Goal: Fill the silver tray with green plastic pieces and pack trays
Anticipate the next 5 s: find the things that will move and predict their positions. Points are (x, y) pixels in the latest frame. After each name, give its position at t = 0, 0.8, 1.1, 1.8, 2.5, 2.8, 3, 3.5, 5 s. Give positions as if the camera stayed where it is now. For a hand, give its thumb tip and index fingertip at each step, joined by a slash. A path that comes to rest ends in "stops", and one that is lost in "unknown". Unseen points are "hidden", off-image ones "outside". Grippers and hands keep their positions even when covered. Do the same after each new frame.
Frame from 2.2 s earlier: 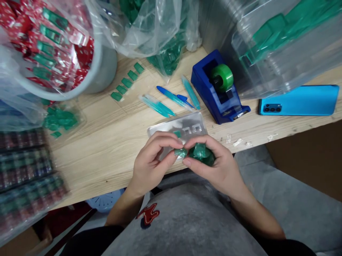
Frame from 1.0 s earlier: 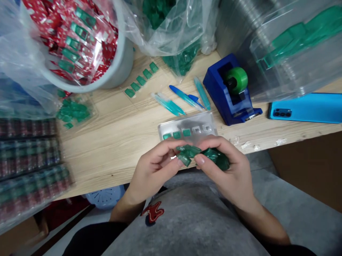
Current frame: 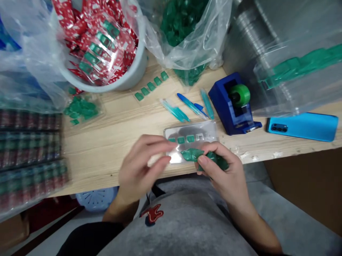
handful of green plastic pieces: (208, 159) (212, 177) (220, 172) (223, 170) (224, 176) (222, 178) (221, 180) (212, 144) (204, 163)
green plastic piece: (188, 154) (193, 170) (196, 173) (202, 164) (198, 161) (196, 163) (197, 166) (198, 138) (202, 139)
left hand: (166, 149)/(172, 143) (188, 167)/(192, 167) (191, 167)/(185, 166) (198, 167)/(200, 160) (189, 163)/(190, 157) (195, 173)/(190, 165) (197, 172)/(192, 166) (164, 149)/(161, 148) unknown
right hand: (195, 156)/(198, 158) (191, 178)/(189, 172) (196, 172)/(202, 173) (205, 167)/(201, 154) (197, 170)/(191, 154) (201, 169)/(191, 155) (198, 173)/(189, 158) (203, 142)/(195, 133) (216, 136)/(181, 144)

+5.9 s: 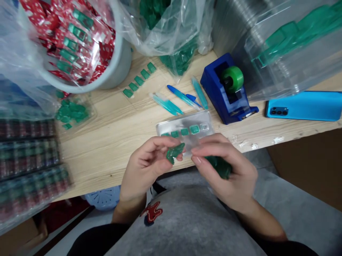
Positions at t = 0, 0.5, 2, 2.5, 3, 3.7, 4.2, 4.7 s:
handful of green plastic pieces: (219, 166) (197, 169) (214, 177) (231, 169) (248, 162) (234, 195) (243, 161) (247, 156)
green plastic piece: (175, 152) (176, 154) (194, 170) (192, 184) (169, 173) (184, 169) (198, 135) hidden
left hand: (171, 161)/(174, 145) (178, 158)/(180, 149) (196, 174)/(191, 171) (201, 206)/(195, 174) (168, 186)/(172, 160) (177, 172)/(185, 157) (198, 137)/(200, 127) (211, 129)/(210, 123)
right hand: (193, 156)/(186, 154) (186, 157)/(183, 168) (203, 164)/(193, 161) unknown

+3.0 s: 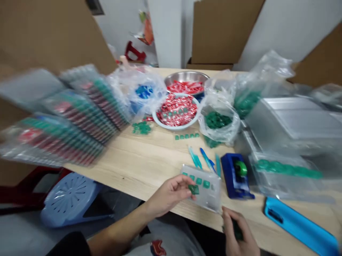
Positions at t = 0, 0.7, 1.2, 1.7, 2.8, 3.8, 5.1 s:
handful of green plastic pieces: (237, 230) (223, 230) (233, 233) (238, 234) (239, 229) (241, 235) (303, 222)
green plastic piece: (194, 189) (200, 194) (209, 186) hidden (219, 194) (223, 195) hidden
left hand: (192, 194)/(192, 188) (196, 193)/(199, 192) (208, 189)/(211, 183) (216, 193)/(216, 188) (217, 195)/(218, 192) (193, 205)/(188, 209) unknown
right hand: (222, 215)/(220, 217) (210, 213)/(205, 202) (224, 217)/(219, 209) (227, 219)/(222, 212) (235, 217)/(227, 212) (235, 218)/(226, 211) (279, 209)/(280, 195)

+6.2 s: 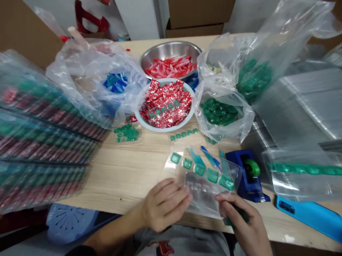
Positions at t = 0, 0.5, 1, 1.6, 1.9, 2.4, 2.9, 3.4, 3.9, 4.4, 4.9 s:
clear plastic blister tray: (199, 183) (168, 125) (178, 124) (209, 209) (212, 204) (208, 196) (175, 106) (170, 108) stops
handful of green plastic pieces: (237, 215) (226, 211) (220, 209) (229, 221) (227, 223) (237, 224) (220, 214) (225, 209) (236, 219) (230, 215) (212, 208)
green plastic piece: (212, 176) (176, 118) (182, 121) (207, 182) (207, 179) (214, 177) (173, 99) (170, 100) stops
green plastic piece: (227, 183) (184, 116) (190, 116) (209, 168) (212, 168) (228, 167) (176, 92) (173, 95) stops
left hand: (184, 204)/(189, 203) (168, 134)/(170, 135) (168, 138)/(170, 140) (206, 216)/(205, 222) (207, 220)/(211, 223) (181, 208)/(186, 181) (167, 120)/(162, 110) (193, 179)/(204, 176) (214, 209)/(222, 203) (209, 210)/(216, 201) (123, 134)/(121, 131)
right hand: (221, 201)/(214, 200) (214, 197)/(209, 192) (205, 194)/(200, 187) (211, 216)/(208, 210) (209, 221)/(211, 208) (229, 202)/(224, 208) (221, 194)/(211, 196) (239, 189)/(219, 181) (252, 196)/(225, 183) (254, 195)/(220, 182) (218, 189)/(206, 184)

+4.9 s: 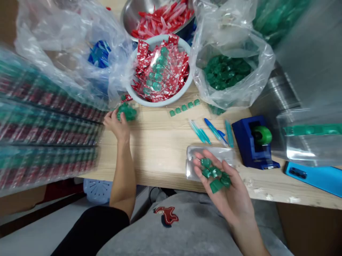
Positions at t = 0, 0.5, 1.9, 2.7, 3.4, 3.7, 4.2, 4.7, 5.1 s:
handful of green plastic pieces: (215, 175) (221, 176) (226, 178) (225, 195) (225, 190) (227, 192) (226, 189) (227, 209) (221, 201)
green plastic piece: hidden hidden (208, 167) (205, 196) (208, 193) (211, 197) (201, 190) stops
left hand: (122, 114)/(119, 111) (201, 176)/(208, 167) (203, 168)/(207, 163) (201, 193)/(194, 193) (203, 190)/(202, 188) (203, 192)/(197, 194) (198, 179)/(189, 184) (199, 184)/(195, 188) (198, 195)/(201, 181)
right hand: (222, 157)/(209, 153) (238, 156)/(214, 147) (210, 172)/(209, 162) (208, 193)/(215, 193) (211, 187)/(215, 183) (217, 198)/(222, 186) (214, 186)/(220, 186) (205, 200)/(210, 185) (206, 197)/(203, 187)

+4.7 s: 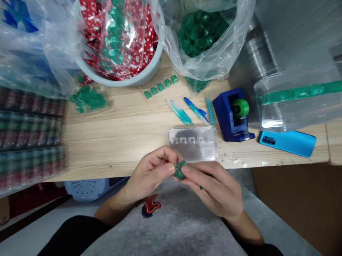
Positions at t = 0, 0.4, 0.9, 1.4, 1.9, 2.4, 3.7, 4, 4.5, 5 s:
handful of green plastic pieces: (202, 185) (200, 177) (199, 156) (199, 144) (203, 152) (226, 157) (205, 169) (210, 163) (219, 153) (215, 149)
green plastic piece: (180, 171) (182, 169) (190, 140) stops
green plastic piece: (170, 171) (170, 171) (169, 174) (167, 176) (163, 173) (182, 141) stops
green plastic piece: hidden hidden hidden hidden hidden hidden (196, 158) (168, 143) (175, 141) (176, 142)
left hand: (173, 165)/(171, 170) (178, 176)/(178, 162) (167, 174)/(173, 169) (169, 177)/(173, 171) (167, 172)/(172, 163) (176, 144)/(186, 137) (192, 160)/(203, 156) (169, 147)/(176, 142) (172, 144)/(180, 138) (175, 145)/(179, 139)
right hand: (183, 179)/(180, 165) (186, 176)/(181, 167) (193, 142)/(190, 139) (189, 142)/(187, 139) (188, 149)/(186, 140) (213, 151)/(213, 143) (201, 158)/(199, 149) (207, 152)/(206, 144) (214, 155)/(216, 140) (214, 150)/(218, 144)

